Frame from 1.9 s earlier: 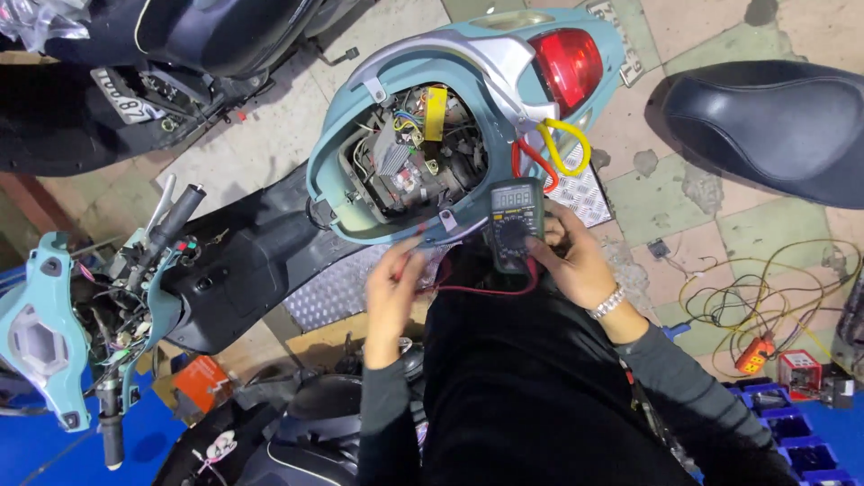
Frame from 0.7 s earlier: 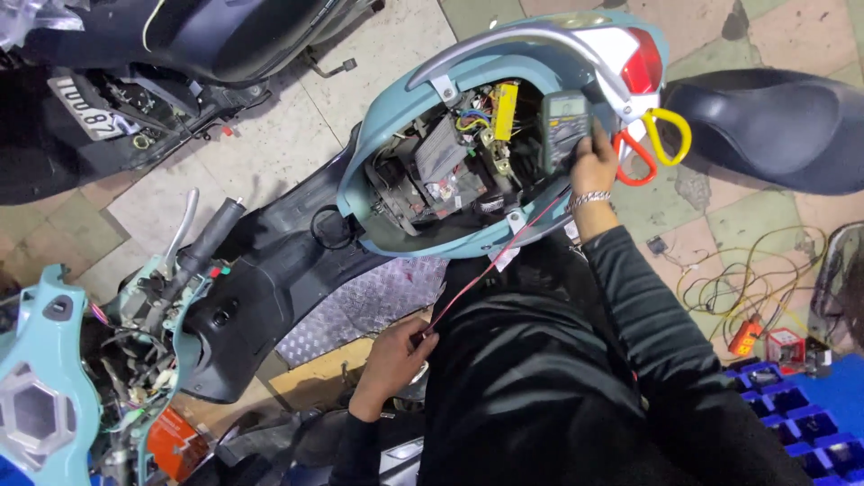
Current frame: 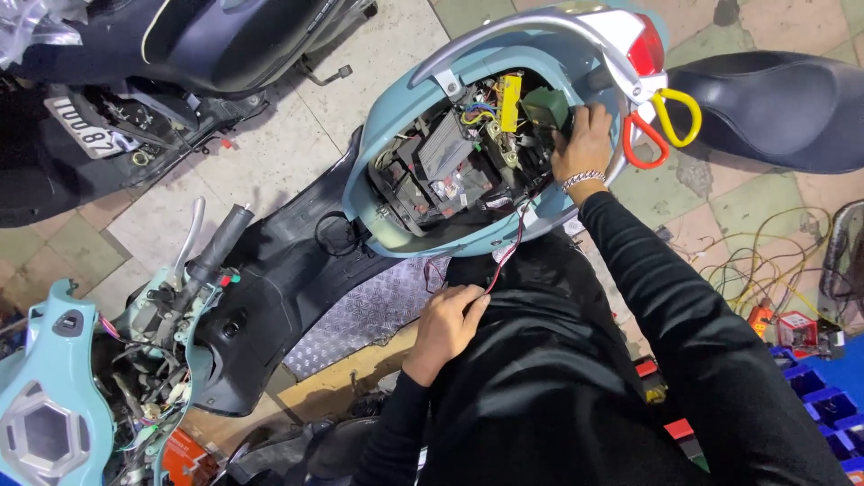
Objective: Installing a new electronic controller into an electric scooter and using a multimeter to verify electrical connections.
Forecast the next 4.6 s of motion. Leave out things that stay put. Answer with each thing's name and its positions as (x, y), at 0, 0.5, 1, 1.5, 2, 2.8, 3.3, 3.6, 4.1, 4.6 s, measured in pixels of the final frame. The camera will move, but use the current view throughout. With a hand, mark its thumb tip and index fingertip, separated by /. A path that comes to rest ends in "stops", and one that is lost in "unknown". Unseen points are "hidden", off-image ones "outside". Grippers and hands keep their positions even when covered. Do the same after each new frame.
green digital multimeter: (551, 119) (566, 108) (574, 98) (580, 91) stops
red test probe with lead: (486, 293) (498, 290) (501, 293) (504, 282) (491, 259) (595, 169) (582, 175) (579, 175) (552, 217) (556, 230)
black test probe with lead: hidden hidden hidden hidden (484, 270) (613, 160) (637, 142) (602, 168) (575, 181) (571, 196)
left hand: (491, 299)/(487, 300) (501, 297)/(499, 292) (497, 299)/(500, 296) (498, 291)/(501, 286) (580, 328)/(582, 325) (540, 152)/(541, 150) (563, 141)/(556, 135) (543, 143)/(549, 140) (543, 132)/(539, 147) (544, 137)/(546, 144)
right hand: (553, 137)/(574, 112) (590, 103)/(593, 90) (607, 89)/(602, 100) (585, 109)/(589, 99) (466, 261)/(480, 278) (602, 187)/(594, 193) (613, 180)/(627, 142) (606, 193)/(611, 155) (572, 215)/(561, 209) (569, 234)/(565, 222)

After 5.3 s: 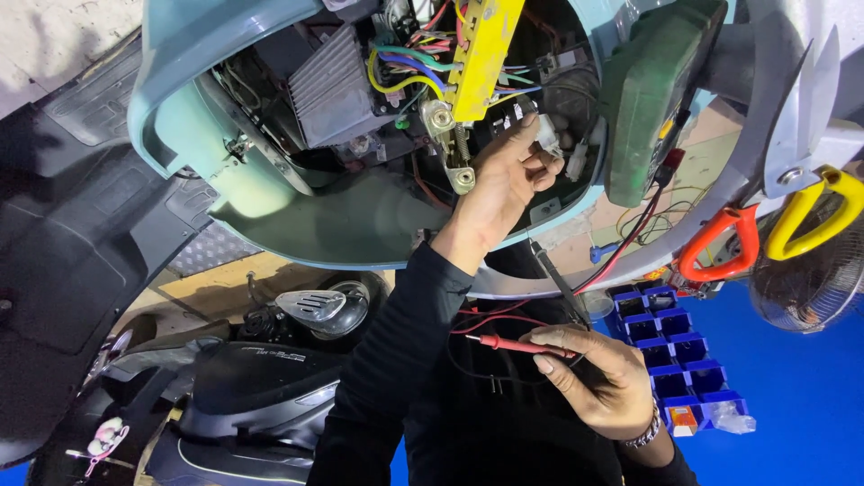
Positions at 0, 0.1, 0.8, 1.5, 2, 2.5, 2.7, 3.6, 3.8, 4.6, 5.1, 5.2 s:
green digital multimeter: (657, 99) (657, 99) (657, 99) (657, 99) (657, 99) (657, 99) (657, 99) (657, 99) (657, 99) (666, 103) (628, 122) (552, 139)
red test probe with lead: (520, 346) (520, 345) (512, 343) (527, 349) (564, 289) (560, 247) (558, 248) (527, 261) (529, 260) (523, 270) (526, 263) (520, 271)
black test probe with lead: (559, 282) (559, 282) (559, 281) (571, 296) (631, 286) (612, 261) (610, 255) (543, 395) (565, 369) hidden hidden hidden
white wire connector: (547, 134) (548, 132) (547, 138) (561, 143) (562, 189) (569, 187) (567, 192) (560, 196) (564, 196) hidden hidden hidden
left hand: (535, 128)/(540, 128) (537, 128)/(539, 127) (536, 125)/(552, 152) (541, 139)/(567, 145) (546, 198)/(582, 175) (558, 240)/(584, 172) (557, 229)/(579, 167) (550, 218)/(579, 179) (555, 216)/(582, 177) (553, 223)/(579, 181) (548, 222)/(566, 191) (544, 221)/(548, 213)
right hand: (537, 363)/(536, 337) (536, 364)/(537, 338) (536, 364)/(533, 340) (549, 377)/(553, 350) (566, 320)/(577, 321) (557, 276)/(564, 277) (555, 270)/(557, 273) (672, 470)/(653, 470) (651, 457)/(620, 430) (609, 163)/(698, 140) (549, 176)/(657, 137) (506, 187)/(613, 129)

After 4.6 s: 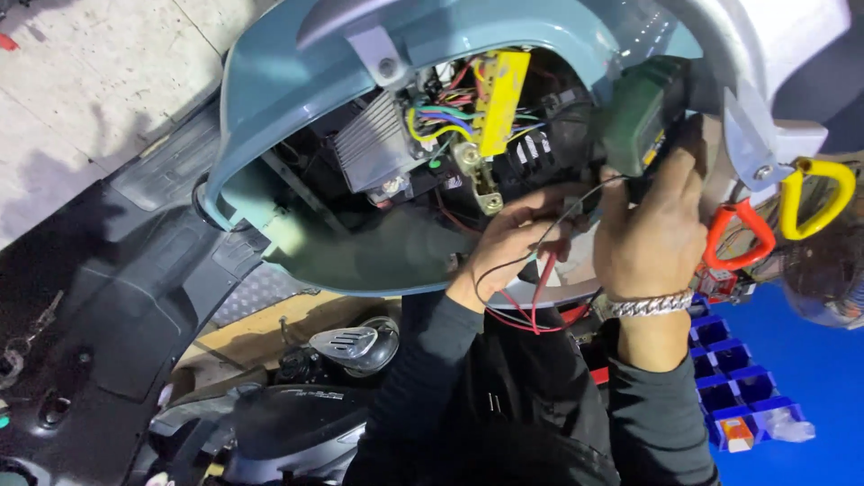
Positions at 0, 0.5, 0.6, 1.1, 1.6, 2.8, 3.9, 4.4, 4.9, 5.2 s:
green digital multimeter: (648, 119) (613, 137) (551, 157) (457, 100) (461, 96) (453, 85) stops
red test probe with lead: (545, 274) (548, 268) (543, 276) hidden hidden (543, 256) (568, 239) (588, 278) (618, 273) (573, 244)
white wire connector: hidden hidden hidden hidden hidden (573, 200) (574, 197) (554, 195) (551, 196) (559, 198)
left hand: (567, 229)/(584, 191) (562, 230)/(574, 202) (559, 229)/(561, 222) (553, 215)/(570, 200) (564, 207)/(580, 179) (575, 222)/(581, 180) (586, 226)/(577, 177) (557, 220)/(555, 179) (562, 219)/(551, 181) (578, 215)/(572, 175)
right hand: (607, 172)/(679, 145) (557, 187)/(641, 146) (523, 199)/(603, 143) (478, 179)/(558, 97) (444, 169)/(526, 93) (545, 267)/(554, 260) (558, 273)/(555, 275) (576, 261)/(586, 255) (608, 287)/(608, 268) (568, 262)/(574, 260)

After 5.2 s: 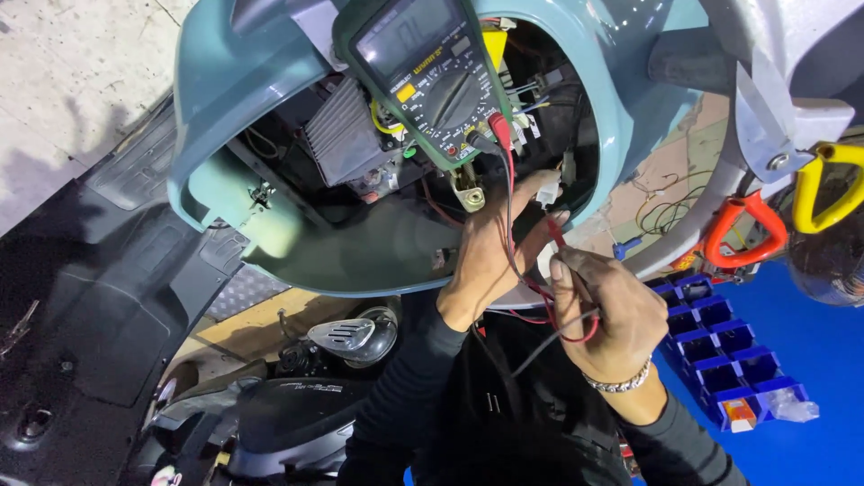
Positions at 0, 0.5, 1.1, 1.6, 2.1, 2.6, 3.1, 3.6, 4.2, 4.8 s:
red test probe with lead: (562, 246) (558, 238) (544, 234) (537, 234) (516, 240) (526, 247) (535, 250) (538, 257) (535, 265) (533, 263)
black test probe with lead: hidden hidden hidden hidden (636, 313) (601, 271) (584, 254) (572, 254) stops
white wire connector: (547, 193) (549, 195) (552, 195) (549, 193) (545, 196) (552, 192) (566, 199) stops
left hand: (567, 212)/(561, 167) (560, 217)/(555, 173) (568, 224)/(558, 174) (559, 213)/(556, 169) (540, 216)/(549, 180) (555, 209)/(561, 169) (568, 223)/(575, 177) (564, 232)/(571, 176) (555, 221)/(574, 190) (549, 217)/(571, 182)
right hand: (556, 266)/(563, 263) (548, 249)/(558, 254) (530, 254)/(534, 250) (531, 258)/(528, 234) (641, 370)/(647, 303) (583, 270)/(599, 267) (570, 266)/(569, 257) (559, 256)/(556, 246) (565, 248)/(553, 239) (564, 250)/(553, 240)

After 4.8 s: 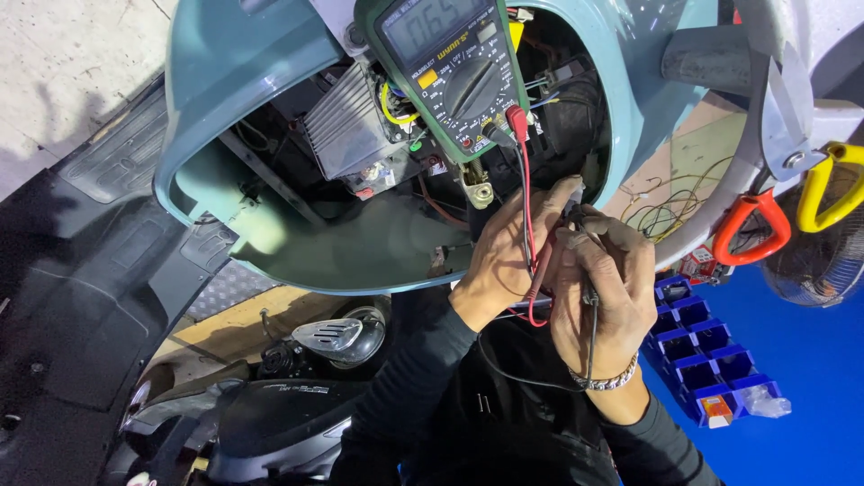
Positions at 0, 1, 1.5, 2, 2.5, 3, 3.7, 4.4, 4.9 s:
left hand: (560, 215)/(581, 180) (567, 223)/(581, 171) (572, 230)/(579, 172) (573, 237)/(578, 176) (572, 233)/(577, 174) (572, 236)/(575, 176) (576, 232)/(578, 171) (575, 235)/(577, 172) (569, 226)/(576, 173)

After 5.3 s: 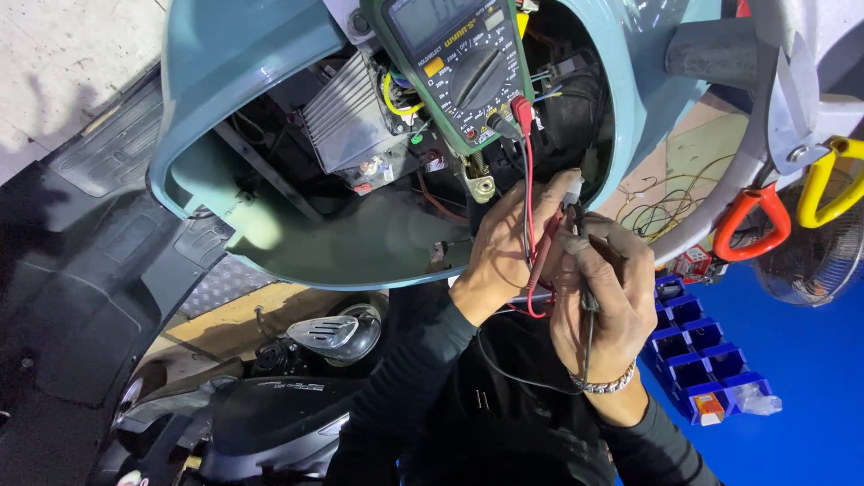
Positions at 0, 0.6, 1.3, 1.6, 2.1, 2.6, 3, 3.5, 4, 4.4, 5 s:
green digital multimeter: (450, 55) (450, 55) (450, 55) (450, 55) (450, 55) (450, 55) (454, 45) (670, 452) outside outside outside
red test probe with lead: (543, 252) (543, 260) (542, 260) (541, 261) (533, 284) (526, 324) hidden hidden hidden outside hidden
black test probe with lead: (583, 252) (579, 247) (578, 247) (579, 249) (626, 280) (584, 267) (541, 351) hidden hidden hidden hidden
white wire connector: (572, 189) (574, 191) (574, 190) (573, 190) (558, 154) (558, 154) (558, 154) hidden hidden hidden hidden
left hand: (574, 230)/(578, 169) (570, 224)/(581, 170) (571, 228)/(582, 169) (564, 209)/(584, 182) (549, 224)/(550, 178) (529, 279)/(511, 224) (529, 87)/(393, 66) outside/(629, 467) outside outside outside
right hand: (573, 252)/(561, 240) (572, 239)/(560, 222) (570, 240)/(561, 221) (572, 241)/(562, 222) (598, 290)/(604, 267) (552, 290)/(567, 237) (562, 361)/(522, 317) (678, 476)/(670, 403) outside outside outside

